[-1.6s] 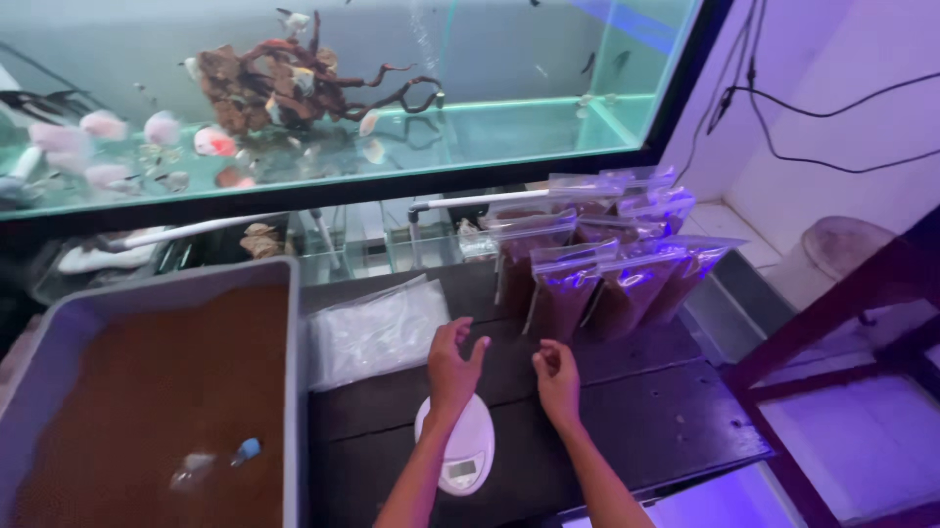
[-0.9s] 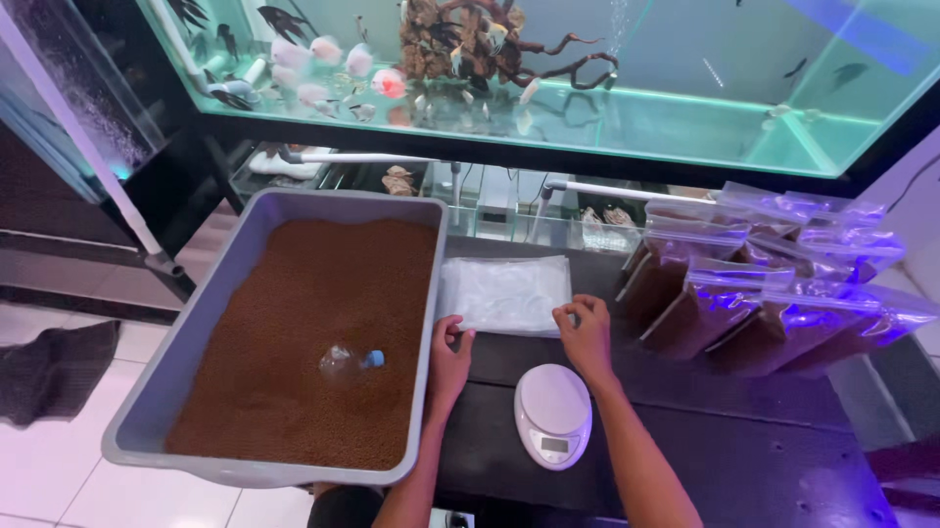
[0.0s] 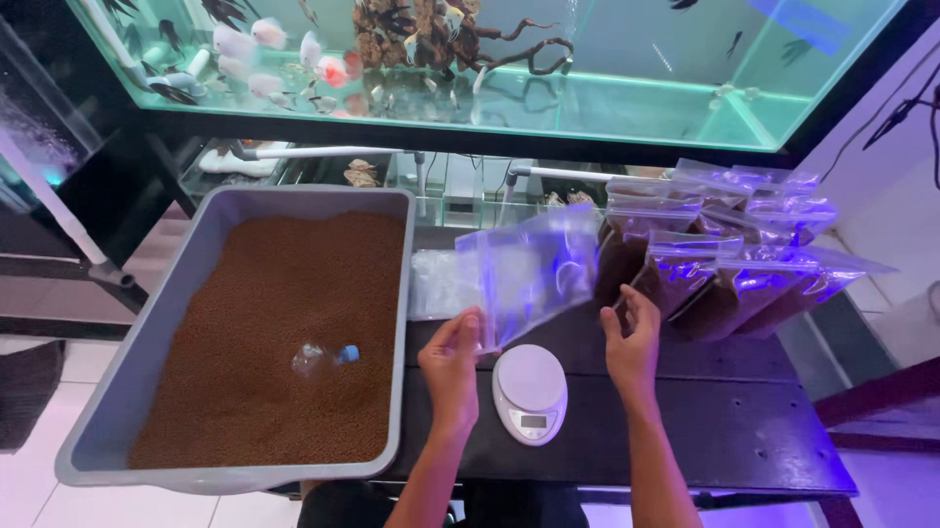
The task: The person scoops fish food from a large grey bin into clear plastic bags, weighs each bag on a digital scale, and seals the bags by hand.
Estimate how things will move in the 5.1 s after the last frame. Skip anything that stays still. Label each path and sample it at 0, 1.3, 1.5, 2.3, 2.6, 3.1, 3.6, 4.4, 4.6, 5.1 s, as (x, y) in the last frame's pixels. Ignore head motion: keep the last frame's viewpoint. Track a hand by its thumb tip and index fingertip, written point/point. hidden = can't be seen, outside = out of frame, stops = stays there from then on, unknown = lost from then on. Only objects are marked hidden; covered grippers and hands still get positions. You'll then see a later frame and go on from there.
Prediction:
clear plastic zip bag: (529, 274) (512, 239) (540, 235) (580, 305) (578, 336) (600, 356) (603, 356) (606, 363) (611, 365) (599, 371)
left hand: (476, 319)/(478, 310) (547, 348)/(551, 351) (547, 341)/(553, 345) (464, 303)/(450, 284) (471, 297)/(469, 295) (498, 313)/(502, 317) (505, 318)/(505, 324) (494, 326)/(499, 337) (492, 336)/(498, 329) (487, 328)/(492, 332)
right hand: (604, 311)/(622, 291) (580, 359)/(583, 313) (601, 359)/(592, 314) (615, 399)/(611, 380) (639, 408)/(613, 399) (646, 443)/(628, 429) (602, 477)/(610, 428) (651, 466)/(636, 442) (658, 465)/(648, 442) (645, 456)/(639, 424)

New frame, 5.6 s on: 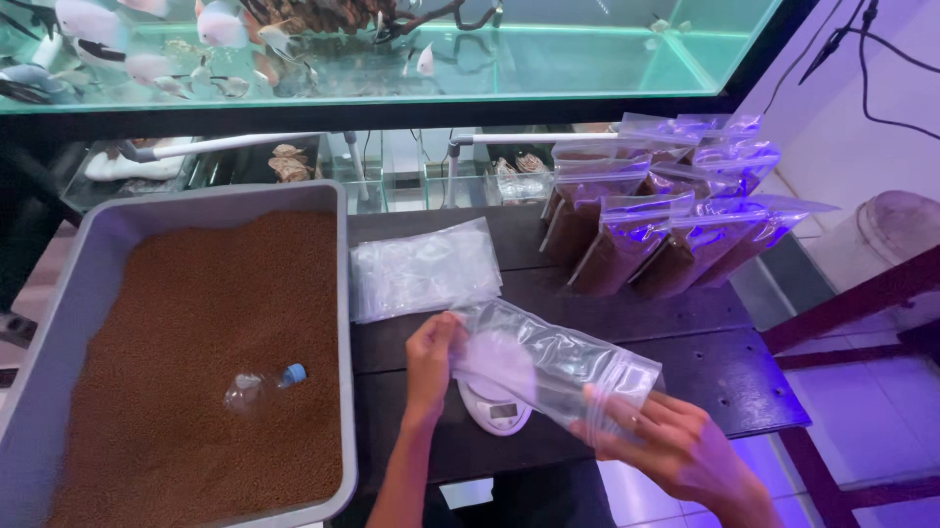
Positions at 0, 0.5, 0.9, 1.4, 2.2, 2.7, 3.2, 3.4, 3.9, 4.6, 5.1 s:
clear plastic zip bag: (549, 367) (552, 356) (557, 341) (559, 335) (544, 341) (555, 337) (547, 336) (549, 337) (560, 349) (461, 335) (358, 359)
left hand: (448, 316)/(463, 331) (433, 319)/(444, 313) (430, 317)/(453, 313) (445, 321)/(446, 324) (429, 321)/(437, 334) (452, 325)/(451, 311) (442, 323)/(449, 323) (439, 326)/(438, 347) (488, 377)/(451, 318) (505, 390)/(431, 288) (400, 395)/(313, 294)
right hand: (605, 447)/(576, 428) (639, 438)/(615, 358) (645, 385)/(614, 393) (606, 415)/(614, 374) (613, 401)/(588, 391) (613, 399)/(583, 395) (608, 403)/(575, 392) (629, 383)/(588, 384) (617, 368)/(575, 357) (521, 436)/(546, 288) (433, 405)/(430, 305)

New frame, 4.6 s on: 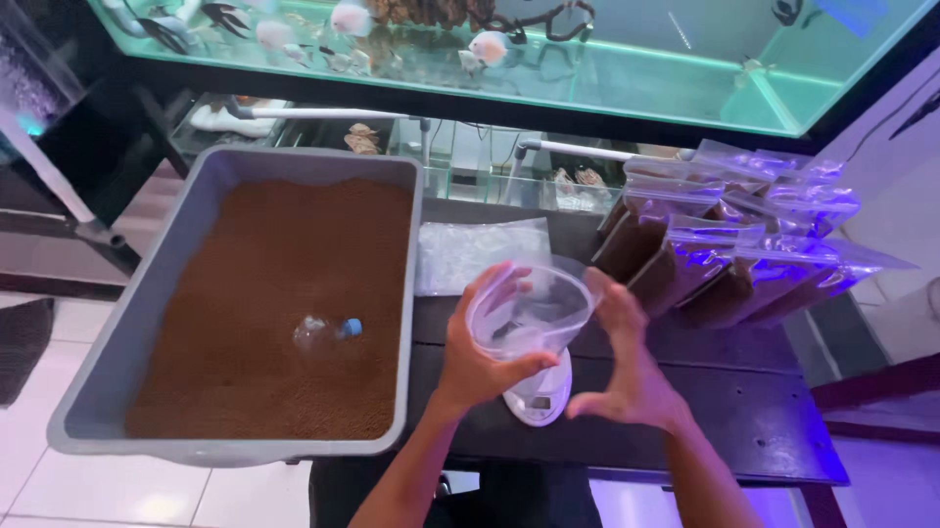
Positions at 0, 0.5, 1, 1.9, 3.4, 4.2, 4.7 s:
clear plastic zip bag: (529, 311) (439, 312) (315, 289) (201, 325) (212, 313) (232, 304) (220, 300)
cut plastic bottle scoop with blue cap: (326, 331) (326, 331) (329, 332) (334, 332) (330, 300) (258, 249) (297, 253)
left hand: (564, 367)/(506, 264) (472, 349)/(408, 247) (367, 343)/(256, 224) (258, 346)/(136, 315) (269, 345)/(159, 293) (279, 339)/(183, 281) (267, 333)/(165, 285)
right hand: (566, 419)/(614, 283) (474, 382)/(488, 288) (357, 388)/(335, 317) (352, 340)/(345, 315) (347, 307)/(330, 285) (306, 240)/(260, 230) (382, 284)/(372, 281)

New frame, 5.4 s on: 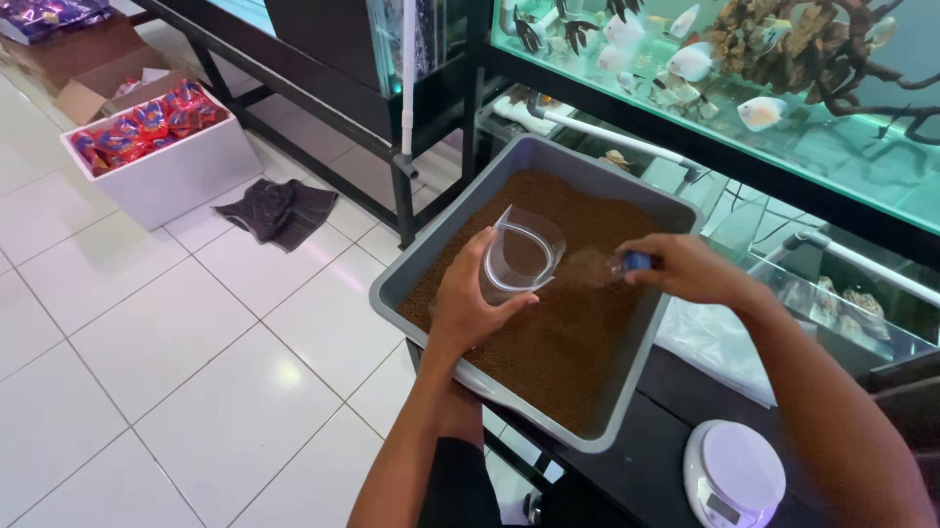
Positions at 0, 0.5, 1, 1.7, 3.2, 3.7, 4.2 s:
cut plastic bottle scoop with blue cap: (605, 265) (562, 232) (583, 256) (587, 296) (541, 349) (621, 249) (560, 242)
right hand: (623, 283)/(622, 250) (598, 248)/(581, 213) (609, 260)/(603, 247) (610, 306)/(605, 281) (567, 368)/(537, 343) (648, 267)/(640, 230) (607, 249)/(578, 228)

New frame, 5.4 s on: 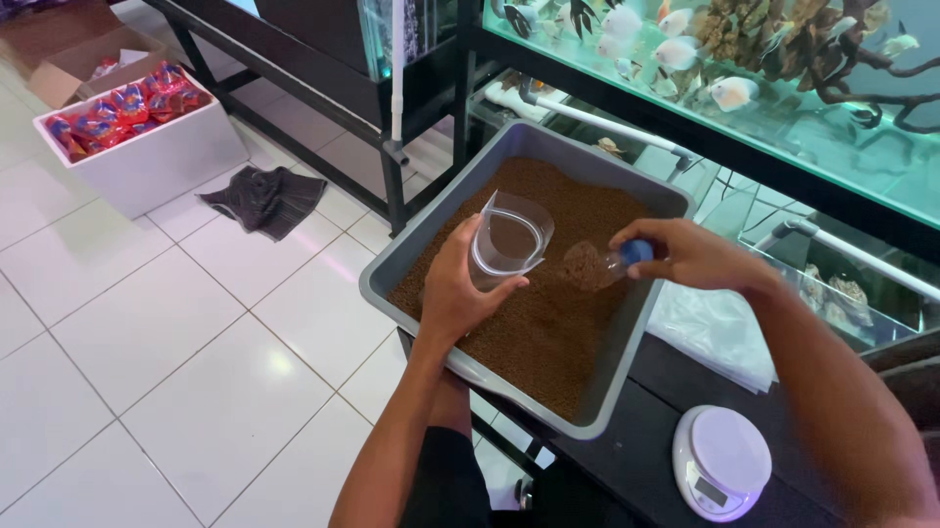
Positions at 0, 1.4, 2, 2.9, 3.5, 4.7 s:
cut plastic bottle scoop with blue cap: (602, 263) (535, 334) (611, 225) (547, 264) (549, 313) (590, 208)
right hand: (628, 267)/(614, 249) (544, 354)/(551, 338) (640, 245)/(626, 214) (568, 269)/(559, 249) (562, 325)/(551, 308) (619, 220)/(609, 193)

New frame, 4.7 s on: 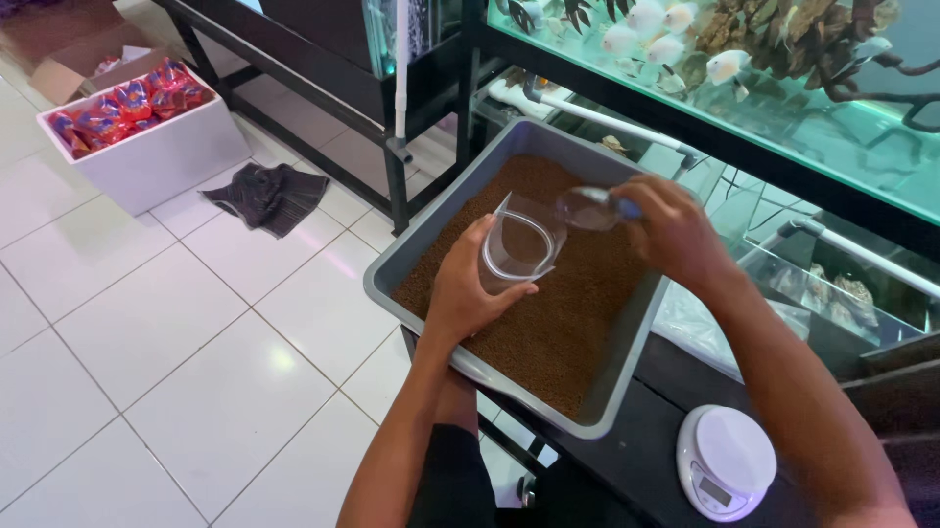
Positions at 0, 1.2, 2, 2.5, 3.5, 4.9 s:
clear plastic zip bag: (521, 245) (521, 247) (499, 235) (499, 237) (521, 255) (515, 246)
cut plastic bottle scoop with blue cap: (595, 208) (607, 216) (562, 232) (534, 314) (553, 230) (603, 273)
left hand: (537, 292)/(491, 216) (534, 290)/(493, 217) (526, 273)/(464, 206) (526, 275)/(466, 211) (542, 296)/(500, 220) (538, 289)/(489, 214)
right hand: (624, 220)/(614, 193) (640, 239)/(619, 206) (585, 245)/(580, 220) (539, 332)/(535, 316) (585, 244)/(573, 205) (630, 277)/(612, 254)

